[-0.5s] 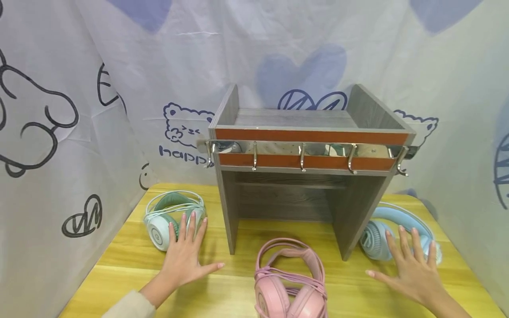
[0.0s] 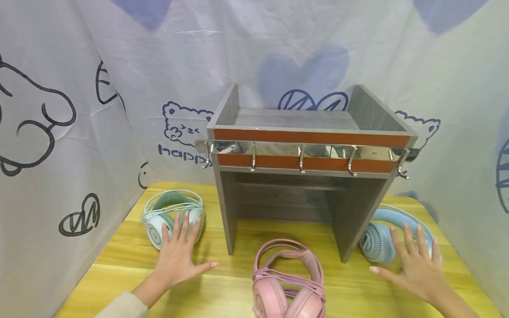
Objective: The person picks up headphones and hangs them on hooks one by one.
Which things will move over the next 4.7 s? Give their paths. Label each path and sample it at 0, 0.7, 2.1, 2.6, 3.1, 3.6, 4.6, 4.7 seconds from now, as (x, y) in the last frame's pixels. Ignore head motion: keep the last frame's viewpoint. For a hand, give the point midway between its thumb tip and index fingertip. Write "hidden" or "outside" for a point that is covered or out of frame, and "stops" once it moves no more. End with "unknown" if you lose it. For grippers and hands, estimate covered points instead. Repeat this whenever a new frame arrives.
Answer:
left hand: (210, 234) (198, 222) (152, 202) (147, 207) (145, 209) (147, 212) (146, 218) (147, 220)
right hand: (373, 241) (393, 221) (412, 136) (391, 133) (386, 134) stops

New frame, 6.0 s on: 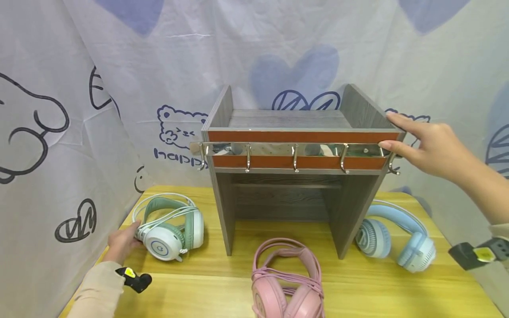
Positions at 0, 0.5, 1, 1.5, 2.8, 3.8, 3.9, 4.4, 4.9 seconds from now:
left hand: (140, 225) (141, 218) (141, 211) (142, 207) (138, 205) (125, 209) (126, 209) (131, 207) (131, 205)

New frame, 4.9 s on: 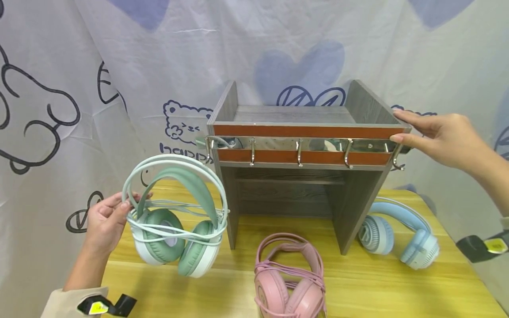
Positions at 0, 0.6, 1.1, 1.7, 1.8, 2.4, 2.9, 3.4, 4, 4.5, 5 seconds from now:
mint green and white headphones: (176, 217) (180, 219) (197, 217) (204, 215) (205, 215) (208, 211) stops
left hand: (139, 198) (142, 197) (160, 195) (168, 196) (169, 195) (174, 193) (176, 192) (163, 195) (167, 220) (187, 238) (202, 247)

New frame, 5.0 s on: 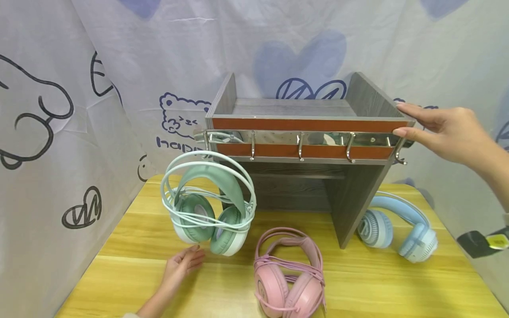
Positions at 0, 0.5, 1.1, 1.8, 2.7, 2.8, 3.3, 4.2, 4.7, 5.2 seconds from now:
pink headphones: (289, 271) (289, 271) (289, 271) (289, 271) (290, 272) (291, 271) (298, 271) (310, 268) (312, 265) (315, 262)
left hand: (201, 242) (215, 248) (241, 251) (259, 252) (262, 251) (263, 251) (270, 250) (281, 242) (282, 238) (279, 235)

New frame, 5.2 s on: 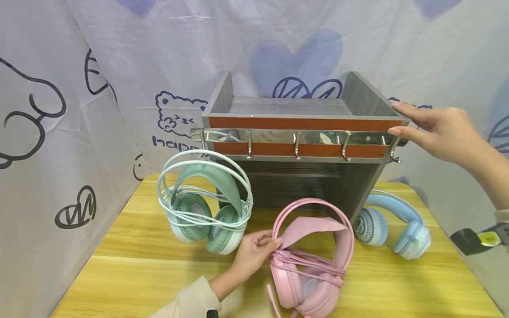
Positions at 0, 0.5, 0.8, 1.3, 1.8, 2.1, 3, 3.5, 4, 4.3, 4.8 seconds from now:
pink headphones: (311, 260) (316, 259) (319, 257) (320, 253) (316, 244) (314, 237) (305, 223) (301, 223) (298, 220) (297, 214) (297, 212)
left hand: (276, 233) (278, 234) (279, 233) (277, 228) (270, 220) (267, 215) (259, 205) stops

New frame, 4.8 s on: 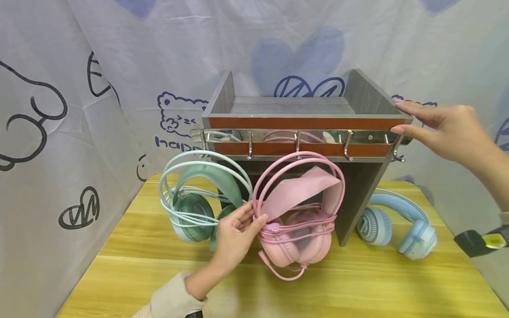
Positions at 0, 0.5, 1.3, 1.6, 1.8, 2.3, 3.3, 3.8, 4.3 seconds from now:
pink headphones: (298, 213) (298, 214) (296, 197) stops
left hand: (261, 207) (258, 212) (252, 217) (244, 207) (236, 196) (208, 149) (215, 118) stops
right hand: (386, 119) (385, 119) (385, 119) (386, 119) (385, 119) (385, 119) (385, 119) (390, 115) (425, 111)

